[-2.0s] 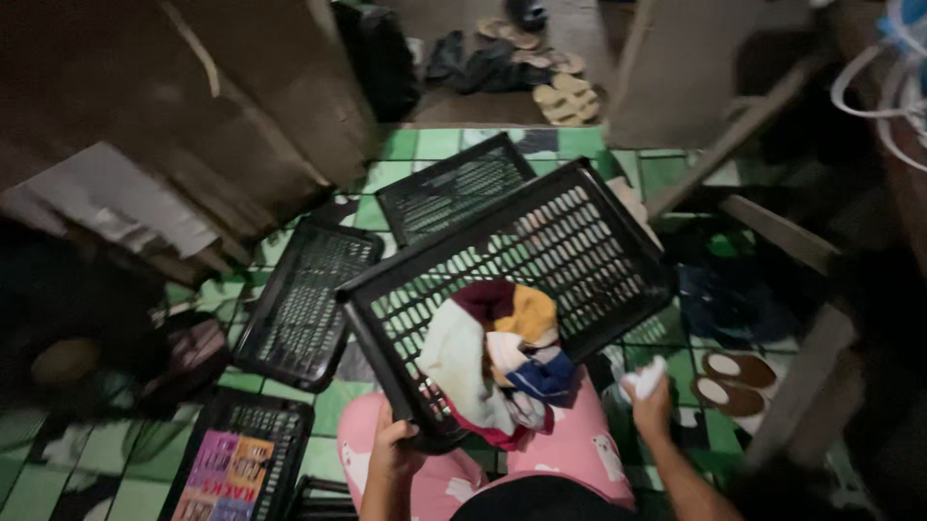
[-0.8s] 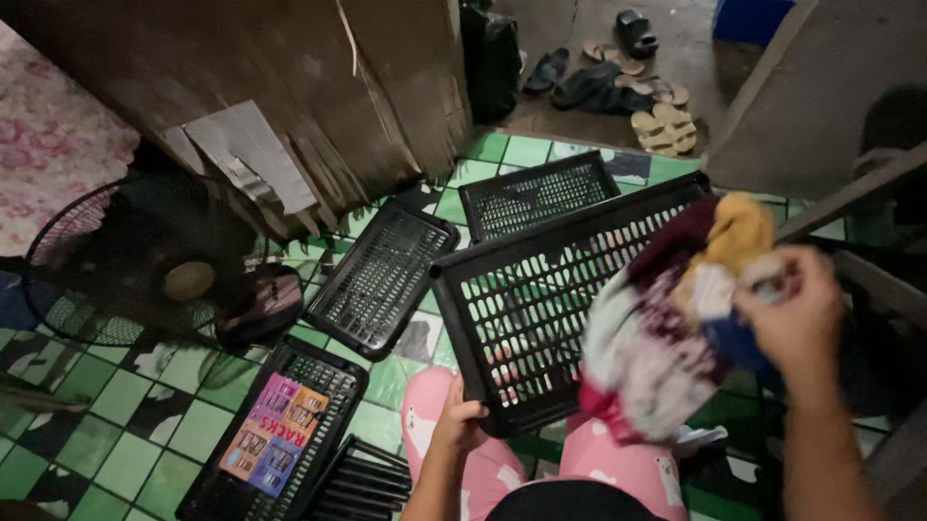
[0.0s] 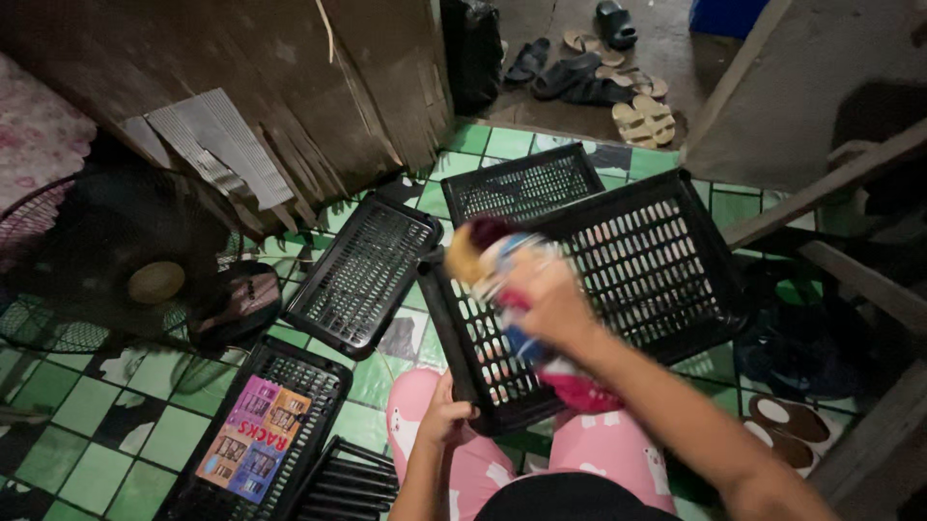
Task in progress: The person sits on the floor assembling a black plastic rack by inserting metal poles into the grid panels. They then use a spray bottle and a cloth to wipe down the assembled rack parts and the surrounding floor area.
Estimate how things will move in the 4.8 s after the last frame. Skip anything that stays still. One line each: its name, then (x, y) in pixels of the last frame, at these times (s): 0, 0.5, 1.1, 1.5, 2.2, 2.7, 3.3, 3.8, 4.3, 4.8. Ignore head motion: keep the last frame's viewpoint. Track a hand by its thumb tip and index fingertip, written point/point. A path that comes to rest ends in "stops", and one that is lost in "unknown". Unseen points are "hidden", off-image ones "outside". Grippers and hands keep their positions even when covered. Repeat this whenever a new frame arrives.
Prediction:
black plastic rack tray: (582, 301) (583, 313) (569, 311) (605, 341) (601, 334) (602, 337) (615, 366) (565, 307) (546, 282) (542, 280)
multicolored cloth: (521, 304) (610, 331) (666, 276) (634, 397) (501, 365) (567, 313) (762, 384) (725, 326) (524, 397) (633, 332)
left hand: (469, 415)/(479, 358) (471, 414)/(486, 360) (474, 414)/(486, 357) (475, 411)/(494, 361) (470, 413)/(482, 360) (473, 417)/(487, 357) (480, 421)/(502, 364) (440, 403)/(449, 336) (431, 395)/(441, 326) (436, 394)/(444, 329)
right hand: (514, 311)/(505, 277) (583, 354)/(575, 320) (643, 273)/(653, 236) (609, 402)/(607, 380) (491, 392)/(468, 357) (542, 287)/(554, 261) (743, 351)/(749, 336) (718, 321)/(731, 281) (499, 401)/(501, 377) (642, 290)/(652, 282)

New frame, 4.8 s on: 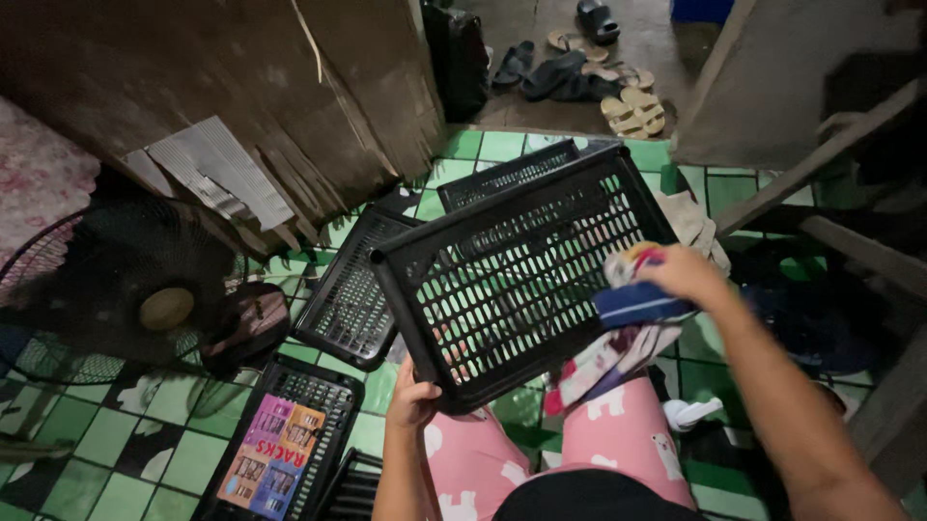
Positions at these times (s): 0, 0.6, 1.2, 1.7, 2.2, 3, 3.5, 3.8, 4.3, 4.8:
black plastic rack tray: (529, 275) (527, 286) (521, 281) (518, 282) (526, 294) (528, 278) (526, 287) (534, 278) (543, 306) (542, 318)
multicolored cloth: (623, 318) (598, 284) (631, 253) (617, 239) (594, 225) (460, 258) (573, 271) (437, 319) (526, 253) (542, 321)
right hand: (629, 278)/(639, 269) (584, 338)/(582, 295) (605, 314)/(639, 282) (646, 267)/(653, 197) (574, 276)/(593, 249) (472, 284)/(499, 202) (570, 334)/(576, 289) (436, 374)/(422, 323) (520, 273)/(535, 223) (541, 382)/(533, 337)

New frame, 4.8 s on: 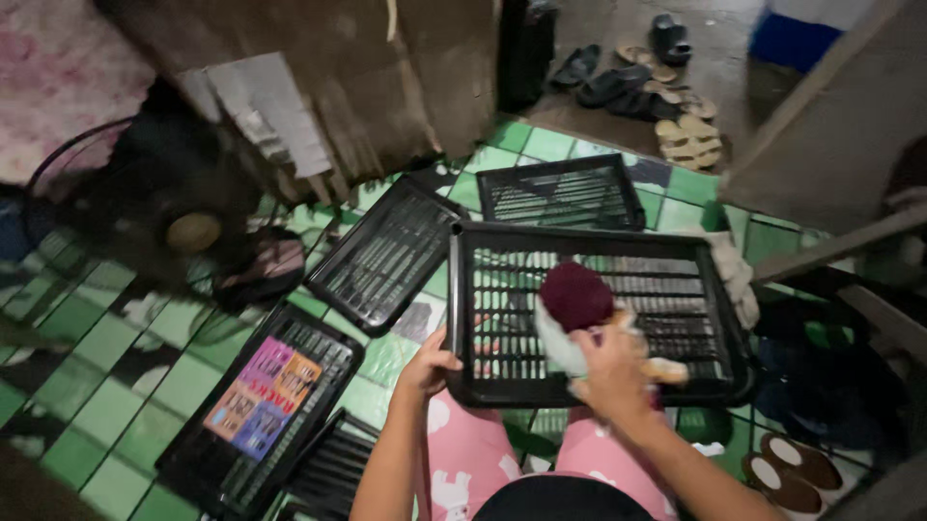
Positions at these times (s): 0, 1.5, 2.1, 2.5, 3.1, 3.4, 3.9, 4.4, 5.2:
black plastic rack tray: (594, 318) (622, 251) (505, 338) (565, 363) (589, 357) (579, 341) (567, 358) (555, 355) (561, 353)
multicolored cloth: (591, 321) (752, 299) (773, 352) (592, 321) (448, 302) (462, 346) (477, 291) (667, 331) (467, 343)
left hand: (454, 368)/(478, 315) (431, 351)/(427, 322) (366, 399)/(360, 372) (412, 376)/(417, 346) (424, 356)/(432, 338) (424, 348)/(422, 330) (434, 369)/(417, 327) (428, 365)/(415, 326) (397, 345)/(426, 331)
right hand: (575, 380)/(578, 334) (743, 253)/(750, 245) (762, 333)/(792, 317) (586, 352)/(611, 295) (460, 327)/(438, 300) (465, 378)/(448, 332) (507, 327)/(480, 284) (662, 350)/(680, 312) (488, 329)/(499, 269)

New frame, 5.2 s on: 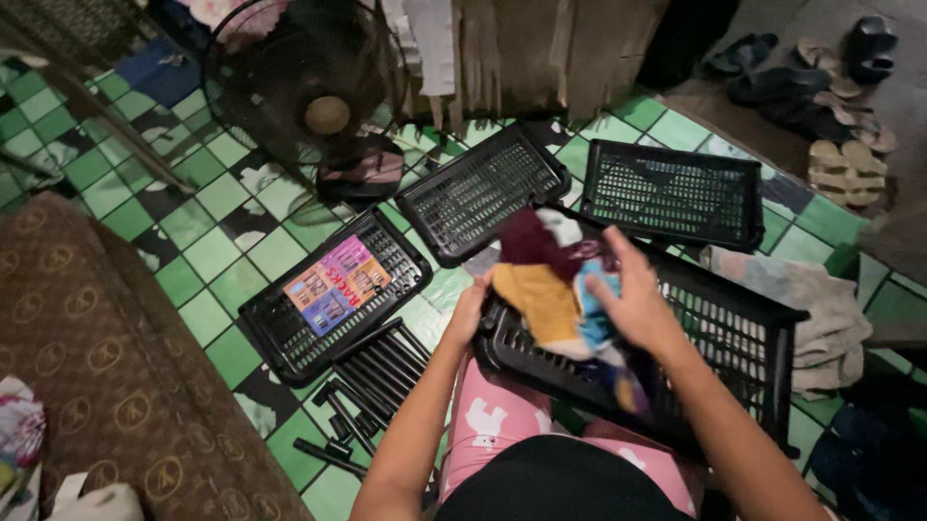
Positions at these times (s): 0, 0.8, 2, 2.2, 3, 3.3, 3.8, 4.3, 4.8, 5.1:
black plastic rack tray: (637, 336) (613, 321) (606, 311) (604, 309) (609, 302) (603, 300) (594, 293) (598, 298) (592, 296) (581, 291)
multicolored cloth: (562, 292) (596, 317) (669, 326) (669, 331) (669, 334) (660, 324) (670, 327) stops
short black tube: (338, 450) (338, 450) (335, 420) (348, 439) (469, 327) (473, 334) (471, 337) (490, 339) (484, 339) (468, 340)
left hand: (479, 276)/(506, 273) (453, 310)/(459, 293) (357, 408)/(338, 411) (346, 415)/(328, 420) (475, 355)/(474, 330) (472, 357)/(475, 333) (474, 363)/(474, 340) (489, 348)/(458, 316) (484, 348)/(458, 316) (455, 340)/(450, 317)
right hand: (582, 288)/(613, 232) (566, 335)/(581, 299) (646, 341)/(674, 321) (647, 347)/(677, 325) (646, 349)/(683, 322) (622, 344)/(660, 293) (481, 361)/(467, 335) (485, 362)/(481, 322) (478, 357)/(474, 327) (480, 361)/(468, 332)

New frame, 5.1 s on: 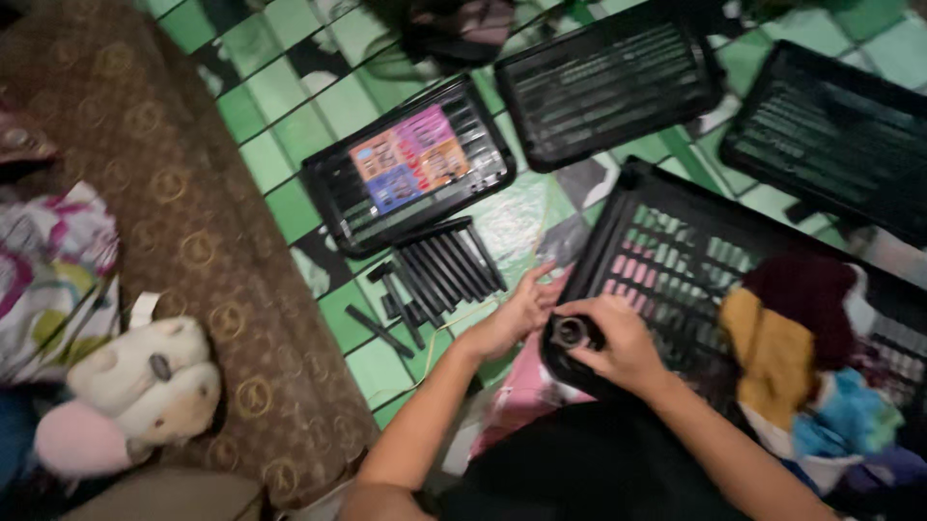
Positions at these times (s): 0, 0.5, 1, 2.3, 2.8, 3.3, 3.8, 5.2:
black plastic rack tray: (746, 318) (695, 284) (727, 298) (787, 362) (782, 360) (771, 352) (719, 300) (777, 359)
short black tube: (414, 313) (423, 307) (411, 311) (680, 176) (676, 168) (658, 167) (650, 150) (650, 150)
short black tube: (390, 307) (390, 307) (390, 307) (390, 307) (390, 307) (390, 307) (390, 307) (484, 164)
left hand: (543, 304)/(539, 265) (442, 324)/(430, 309) (428, 308)/(419, 296) (649, 213)/(649, 160) (663, 157)/(612, 141) (651, 162)/(607, 149) (464, 216)/(429, 208) (481, 202)/(485, 186)
right hand: (570, 346)/(568, 311) (580, 339)/(570, 301) (576, 340)/(565, 297) (677, 191)/(689, 154) (699, 149)/(686, 135) (669, 157)/(657, 169) (621, 294)/(603, 246) (665, 297)/(688, 248)

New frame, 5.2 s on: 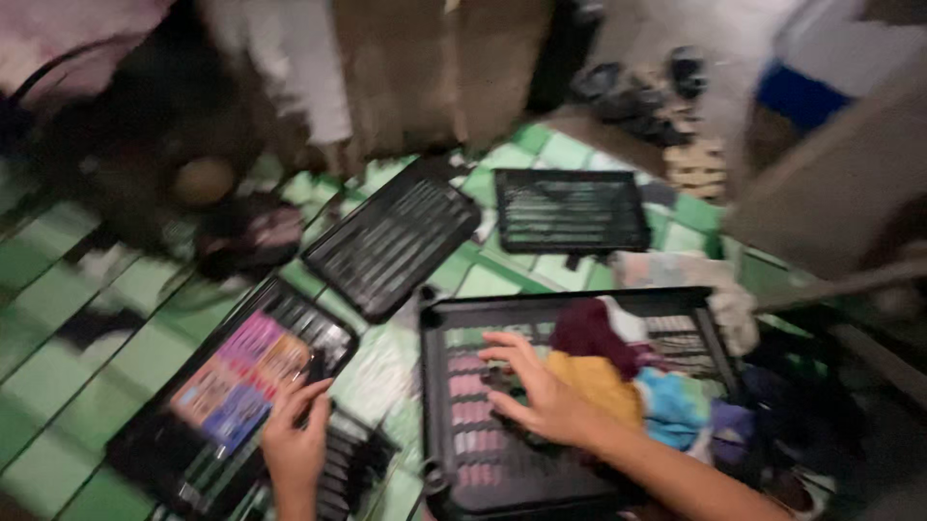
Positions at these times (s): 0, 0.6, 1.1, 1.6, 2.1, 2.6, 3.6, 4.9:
black plastic rack tray: (579, 398) (625, 412) (607, 391) (607, 401) (618, 405) (594, 412) hidden (609, 390)
multicolored cloth: (637, 384) (637, 384) (637, 384) (637, 384) (637, 384) (637, 384) (637, 384) (651, 401)
short black tube: (314, 370) (767, 305) (775, 297) (775, 305) (775, 307) (749, 297) hidden hidden
short black tube: outside outside outside outside outside outside outside (284, 501)
left hand: (327, 403)/(323, 387) (760, 326)/(748, 289) (760, 275)/(719, 283) (802, 295)/(745, 296) (801, 295)/(729, 303) (726, 289)/(685, 293) outside (304, 500)/(297, 488)
right hand: (493, 398)/(483, 356) (754, 323)/(763, 301) (766, 306)/(778, 287) (801, 302)/(764, 297) (793, 302)/(756, 302) (765, 318)/(779, 290) unknown

